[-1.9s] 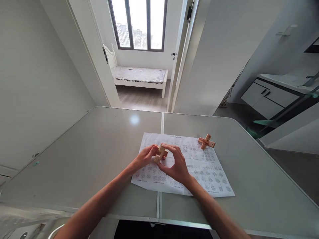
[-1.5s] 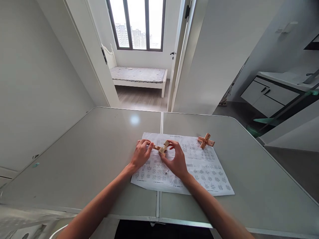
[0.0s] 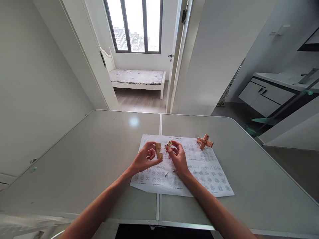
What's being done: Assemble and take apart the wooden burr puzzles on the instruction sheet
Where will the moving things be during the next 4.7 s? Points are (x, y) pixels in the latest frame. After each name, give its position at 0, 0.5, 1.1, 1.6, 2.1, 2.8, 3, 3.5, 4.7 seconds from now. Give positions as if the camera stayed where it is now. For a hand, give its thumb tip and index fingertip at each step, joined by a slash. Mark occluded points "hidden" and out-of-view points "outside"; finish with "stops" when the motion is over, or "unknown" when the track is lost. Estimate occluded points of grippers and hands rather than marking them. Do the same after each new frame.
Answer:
small light wooden burr puzzle: (159, 151) (161, 150) (159, 153) (159, 154) (160, 154) (149, 143) (148, 143) (150, 143) (160, 148)
left hand: (172, 157)/(169, 143) (173, 156)/(168, 144) (169, 156)/(166, 147) (172, 158)/(166, 149) (173, 159)/(167, 150) (166, 144)/(157, 138) (166, 144)/(157, 138) (167, 145)/(158, 139) (173, 153)/(167, 143)
right hand: (178, 144)/(181, 139) (173, 149)/(177, 140) (166, 155)/(174, 146) (166, 155)/(174, 146) (166, 155)/(173, 145) (168, 157)/(163, 145) (169, 154)/(165, 151) (173, 149)/(173, 146) (175, 145)/(173, 144)

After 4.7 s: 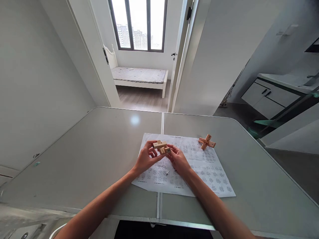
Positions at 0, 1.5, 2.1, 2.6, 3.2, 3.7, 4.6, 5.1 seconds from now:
small light wooden burr puzzle: (161, 147) (158, 148) (159, 150) (160, 151) (160, 153) (160, 153) (161, 154) (171, 142)
left hand: (175, 152)/(169, 141) (168, 141)/(169, 140) (168, 142)/(170, 141) (170, 145)/(171, 142) (169, 149)/(169, 146) (176, 160)/(174, 143) (177, 161)/(176, 145) (172, 151)/(170, 137)
right hand: (177, 144)/(175, 143) (173, 148)/(173, 143) (174, 147)/(170, 145) (177, 144)/(171, 146) (176, 145)/(172, 148) (177, 145)/(172, 147) (176, 148)/(180, 157) (185, 139)/(183, 147)

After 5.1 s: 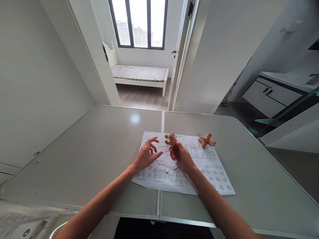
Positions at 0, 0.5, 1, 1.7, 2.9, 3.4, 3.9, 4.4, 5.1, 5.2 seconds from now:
small light wooden burr puzzle: (171, 140) (193, 138) (193, 135) stops
left hand: (172, 149)/(170, 136) (170, 148)/(170, 142) (171, 148)/(171, 144) (172, 149)/(172, 150) stops
right hand: (185, 137)/(183, 146) (201, 134)/(200, 139) (188, 137)/(189, 141) (172, 149)/(173, 153) (172, 149)/(172, 153) (172, 149)/(172, 154) (172, 149)/(173, 154) (172, 149)/(173, 154) (183, 138)/(183, 141) (194, 134)/(195, 134)

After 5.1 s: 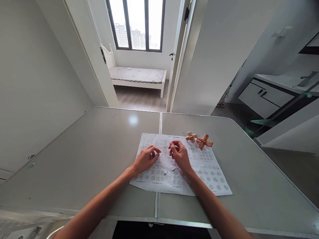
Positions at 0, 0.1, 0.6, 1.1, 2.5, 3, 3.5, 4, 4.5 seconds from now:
brown wooden cross puzzle slat: (204, 141) (204, 141) (205, 141) (206, 139) (209, 139) (208, 137) (195, 133) (159, 154) (157, 151)
left hand: (169, 151)/(171, 152) (169, 151)/(171, 152) (169, 151)/(171, 152) (169, 151)/(171, 152) (169, 151)/(170, 153) (169, 151)/(171, 152) (170, 151)/(171, 152) (174, 163)/(173, 141) (174, 161)/(170, 140)
right hand: (181, 140)/(181, 143) (192, 136)/(192, 135) (206, 137)/(211, 131) (211, 135)/(219, 130) (215, 136)/(216, 133) (216, 136)/(216, 133) (210, 134)/(209, 133) (179, 152)/(180, 152) (175, 146)/(176, 150)

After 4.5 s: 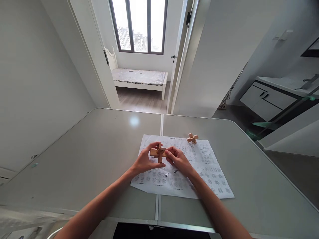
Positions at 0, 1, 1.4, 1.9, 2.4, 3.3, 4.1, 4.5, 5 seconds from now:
brown wooden cross puzzle slat: (159, 153) (158, 155) (159, 156) (156, 149) (155, 147) (159, 151) (157, 149) (156, 149) (153, 147)
brown notched wooden slat: hidden hidden (163, 159) (170, 160) (169, 162) (171, 159) stops
brown slotted wooden slat: hidden hidden hidden (159, 150) (158, 147) (162, 154) (163, 153) (164, 153) (176, 145)
left hand: (175, 163)/(171, 141) (175, 161)/(174, 142) (170, 152)/(175, 151) (166, 143)/(165, 147) (166, 142)/(166, 145) (170, 148)/(168, 152) (167, 145)/(164, 150) (167, 145)/(164, 150) (162, 140)/(159, 147)
right hand: (176, 148)/(177, 152) (172, 152)/(174, 147) (175, 150)/(176, 145) (179, 147)/(177, 143) (179, 148)/(177, 147) (170, 159)/(174, 142) (171, 157)/(175, 141) (171, 159)/(176, 141) (181, 144)/(186, 137)

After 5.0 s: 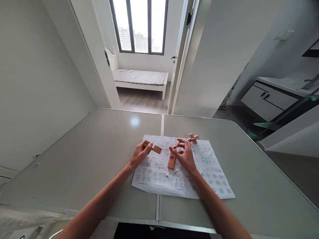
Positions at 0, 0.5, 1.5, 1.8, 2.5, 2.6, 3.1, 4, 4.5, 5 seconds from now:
small light wooden burr puzzle: (193, 139) (193, 139) (193, 139) (193, 139) (193, 139) (193, 139) (193, 139) (192, 138) (182, 136) (167, 151)
brown wooden cross puzzle slat: (154, 147) (154, 158) (157, 159) (157, 161) (141, 141) stops
brown notched wooden slat: (172, 160) (161, 158) (163, 158) (162, 159) (149, 141) (148, 142) (146, 140) stops
brown slotted wooden slat: (177, 145) (168, 151) (166, 157) (165, 160) (153, 139) (152, 140) (150, 138) stops
left hand: (163, 140)/(160, 147) (168, 148)/(164, 152) (176, 164)/(177, 147) (176, 167)/(176, 147) (167, 141)/(162, 133) (167, 141)/(161, 131) (173, 146)/(175, 142) (175, 151)/(169, 156) (175, 150)/(170, 153) (174, 153)/(181, 147)
right hand: (182, 144)/(187, 137) (175, 152)/(178, 141) (172, 162)/(172, 146) (175, 153)/(174, 143) (176, 148)/(176, 147) (177, 148)/(176, 147) (183, 142)/(181, 145) (204, 134)/(201, 135) (193, 137)/(191, 141) (182, 151)/(182, 162)

